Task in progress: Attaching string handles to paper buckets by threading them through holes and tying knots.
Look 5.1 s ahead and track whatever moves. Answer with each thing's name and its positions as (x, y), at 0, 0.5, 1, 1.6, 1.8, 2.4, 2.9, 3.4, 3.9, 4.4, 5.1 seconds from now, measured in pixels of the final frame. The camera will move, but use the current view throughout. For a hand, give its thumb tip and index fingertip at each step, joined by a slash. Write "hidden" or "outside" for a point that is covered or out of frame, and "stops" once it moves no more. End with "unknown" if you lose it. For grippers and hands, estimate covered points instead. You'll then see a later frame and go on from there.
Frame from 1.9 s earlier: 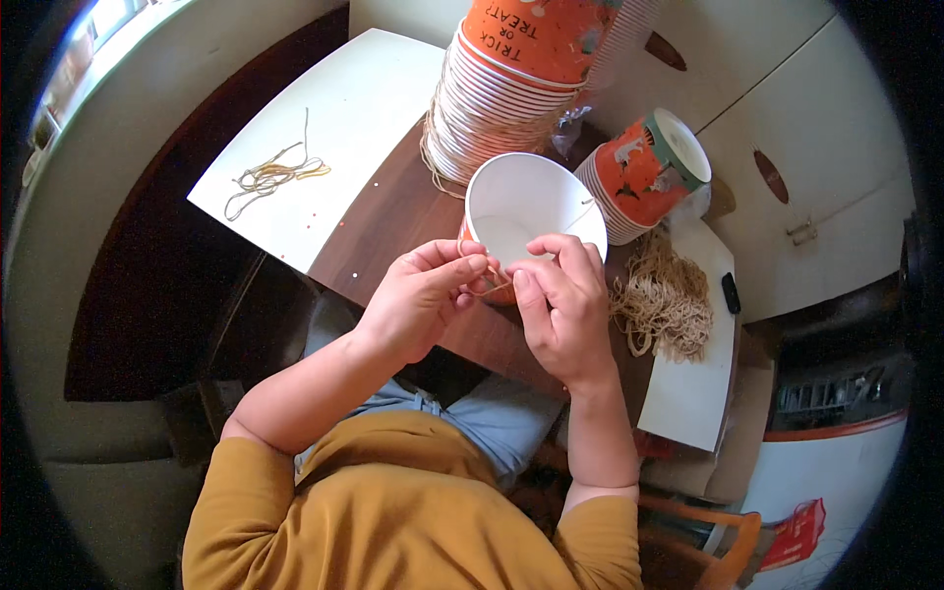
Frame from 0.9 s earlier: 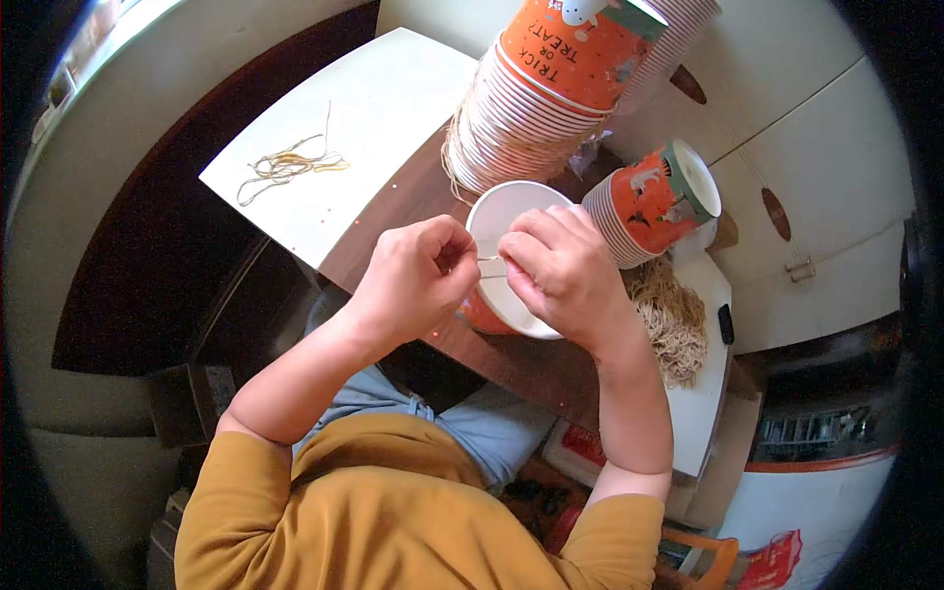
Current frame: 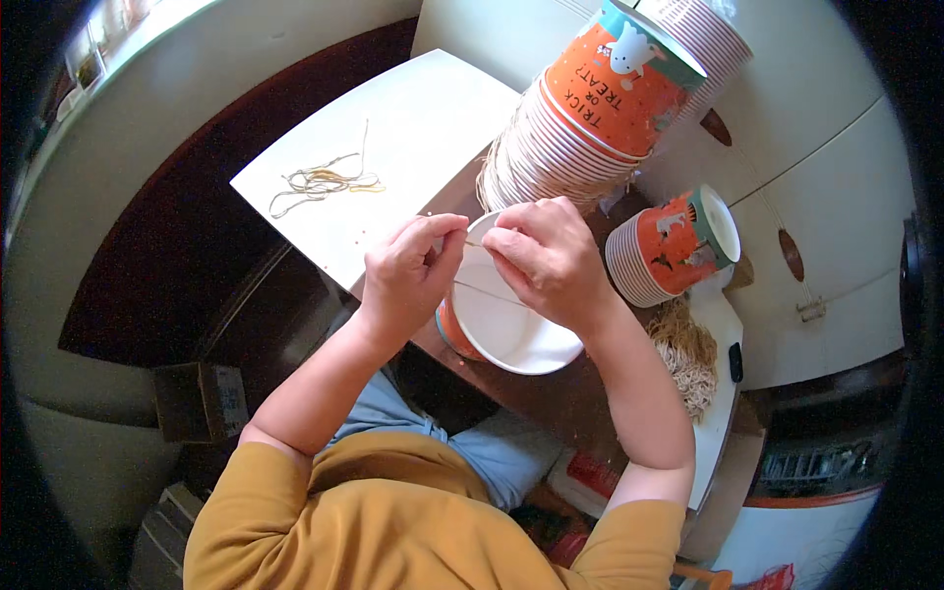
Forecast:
beige string handle: (475, 283) (479, 296) (490, 307) (468, 296) (465, 302) (470, 314) (470, 306) (459, 276) (458, 274) (460, 290) (450, 279)
left hand: (457, 234)/(459, 224) (468, 249)/(470, 235) (468, 271)/(471, 264) (459, 253)/(461, 249) (457, 255)/(461, 249) (448, 273)/(452, 265) (456, 278)/(464, 267) (449, 272)/(446, 254) (436, 264)/(437, 252) (448, 283)/(449, 268) (429, 278)/(427, 277)
right hand: (496, 253)/(492, 241) (489, 254)/(491, 241) (493, 266)/(506, 242) (471, 267)/(474, 257) (470, 268)/(476, 260) (476, 278)/(470, 273) (475, 281)/(471, 280) (474, 273)/(468, 271) (469, 268)/(466, 266) (466, 271)/(465, 271) (468, 281)/(458, 263)

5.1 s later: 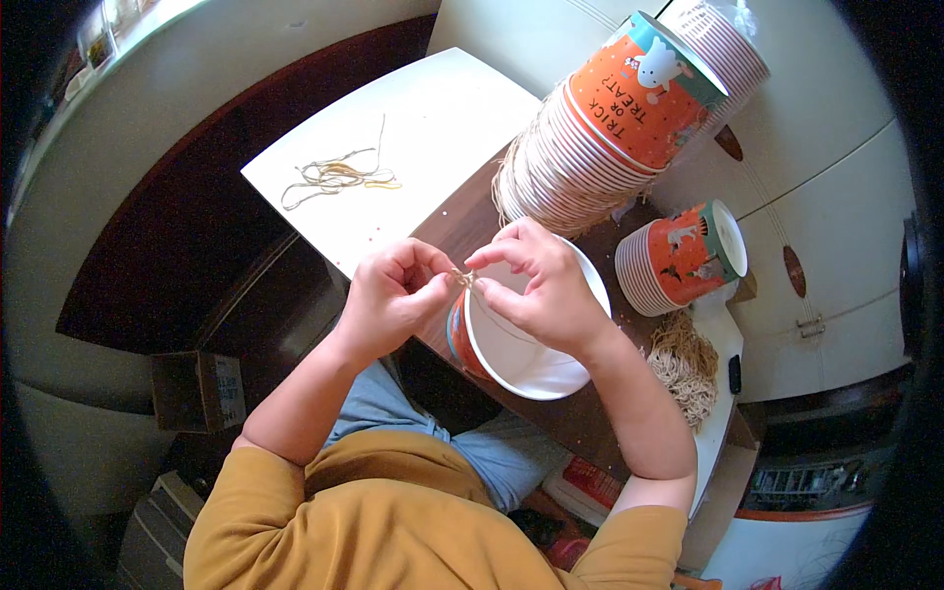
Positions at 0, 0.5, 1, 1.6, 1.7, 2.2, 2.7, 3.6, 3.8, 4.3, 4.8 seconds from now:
orange Halloween paper bucket: (528, 324) (528, 326) (528, 326) (528, 321) (527, 321) (526, 322) (521, 328) (526, 321) (528, 316) (531, 314) (547, 317)
beige string handle: (468, 282) (463, 283) (466, 284) (459, 280) (458, 279) (471, 288) (463, 275) (470, 266) (479, 270) (478, 289) (498, 343)
left hand: (447, 279)/(444, 278) (437, 269)/(439, 259) (437, 281)/(441, 267) (420, 272)/(437, 242) (423, 270)/(439, 241) (461, 306)/(465, 275) (448, 277)/(453, 274) (465, 278)/(472, 260) (468, 276)/(464, 274) (459, 283)/(471, 265) (495, 350)/(497, 308)
right hand: (486, 284)/(477, 266) (491, 290)/(483, 275) (494, 296)/(485, 277) (480, 308)/(495, 286) (479, 314)/(497, 294) (483, 298)/(495, 306) (476, 267)/(486, 260) (478, 283)/(486, 278) (477, 286)/(485, 278) (485, 294)/(484, 276) (506, 397)/(499, 358)

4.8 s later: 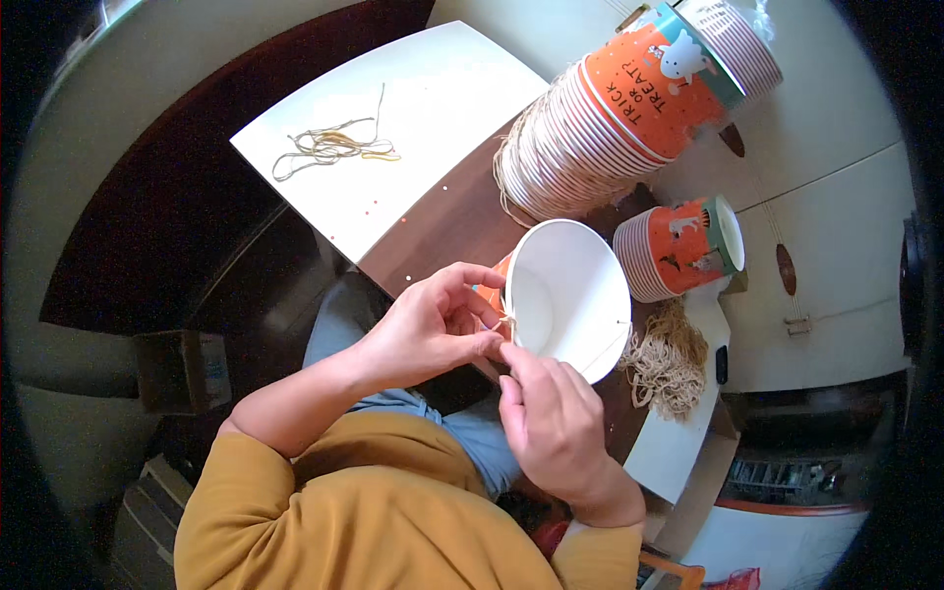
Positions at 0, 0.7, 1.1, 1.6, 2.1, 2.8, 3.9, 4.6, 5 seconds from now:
beige string handle: (504, 327) (509, 325) (510, 320) (511, 322) (518, 313) (519, 302) (522, 295) stops
left hand: (502, 335)/(503, 291) (489, 306)/(494, 296) (472, 293)/(480, 268) (464, 297)/(484, 260) (498, 286)/(494, 283) (495, 279)/(498, 291) (511, 265)/(500, 267) (500, 278)/(496, 291) (491, 274)/(502, 296)
right hand: (511, 383)/(509, 344) (556, 303)/(548, 274) (518, 275)/(499, 266) (513, 297)/(514, 291) (515, 285)/(516, 279) (515, 269)/(516, 266) (517, 254)/(518, 251) (529, 243)/(530, 240) (531, 245)/(532, 242)

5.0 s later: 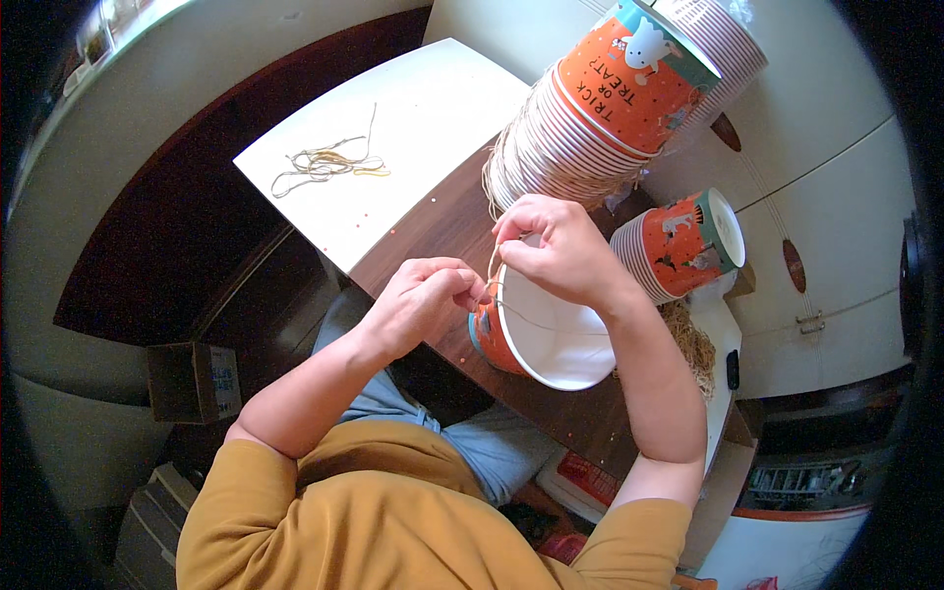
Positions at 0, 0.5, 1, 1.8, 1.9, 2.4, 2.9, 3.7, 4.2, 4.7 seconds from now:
orange Halloween paper bucket: (543, 320) (545, 319) (548, 301) (544, 318) (544, 317) (539, 322) (542, 326) (536, 330) (531, 346) (543, 334)
beige string handle: (497, 295) (497, 291) (502, 303) (522, 268) (523, 264) (576, 240) (589, 242) (504, 278) (515, 281) (564, 298)
left hand: (467, 277)/(481, 299) (489, 295)/(492, 303) (483, 296)/(486, 300) (508, 288)/(504, 273) (507, 287)/(501, 273) (482, 292)/(485, 279) (497, 291)/(508, 255) (493, 288)/(507, 261) (497, 286)/(504, 269) (498, 282)/(504, 275)
right hand: (507, 248)/(509, 246) (507, 251)/(506, 241) (515, 331)/(524, 295) (535, 262)/(538, 269) (538, 260)/(541, 269) (608, 223)/(603, 233) (615, 232)/(607, 243) (502, 278)/(505, 287) (514, 277)/(511, 279) (596, 313)/(594, 304)

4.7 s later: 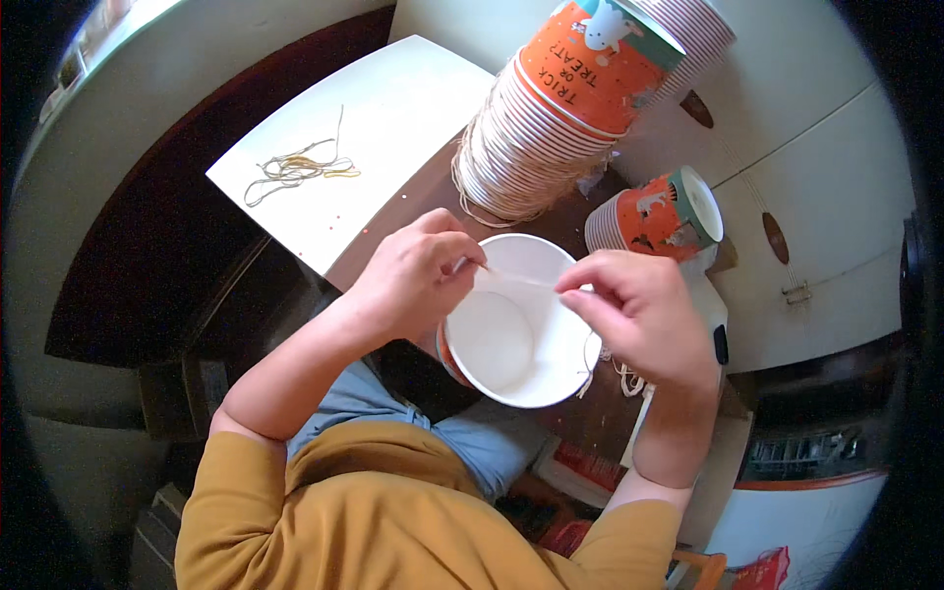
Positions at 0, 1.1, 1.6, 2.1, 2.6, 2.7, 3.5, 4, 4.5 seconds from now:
orange Halloween paper bucket: (519, 322) (549, 341) (529, 359) (526, 362) (554, 295) (579, 242) outside (612, 51) (590, 60)
beige string handle: (538, 285) (603, 338) (505, 306) (490, 297) (587, 355) (623, 400) (639, 118) hidden hidden
left hand: (472, 273)/(478, 266) (478, 284)/(495, 273) (487, 306)/(509, 253) (479, 310)/(497, 266) (452, 259)/(478, 220) (441, 243)/(447, 217) outside (590, 42)/(560, 6) (510, 204)/(516, 149)
right hand: (570, 297)/(568, 289) (707, 381)/(707, 371) (545, 340)/(561, 303) (500, 321)/(502, 304) (688, 504)/(678, 448) (739, 497)/(735, 442) (777, 75)/(787, 11) (629, 73)/(647, 45) (674, 231)/(693, 218)

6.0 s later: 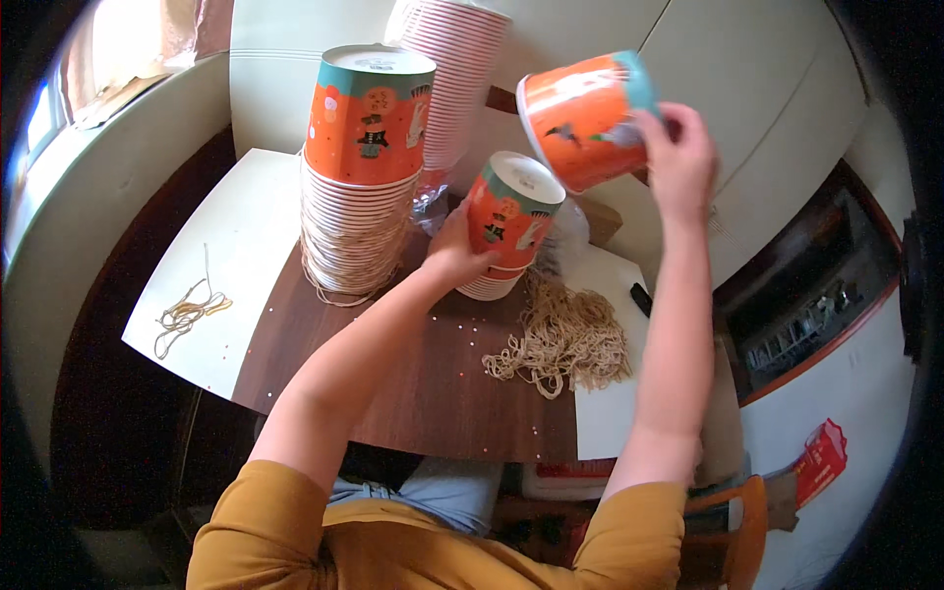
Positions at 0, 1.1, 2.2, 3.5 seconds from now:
orange Halloween paper bucket: (587, 121) (422, 361) (366, 396) (373, 398)
left hand: (502, 254)/(476, 194) (357, 373)/(348, 334) (344, 328)/(332, 320) (341, 328)/(336, 323)
right hand: (640, 110)/(652, 114) (473, 401)/(463, 384) (427, 398)/(429, 360) (428, 399)/(429, 369)

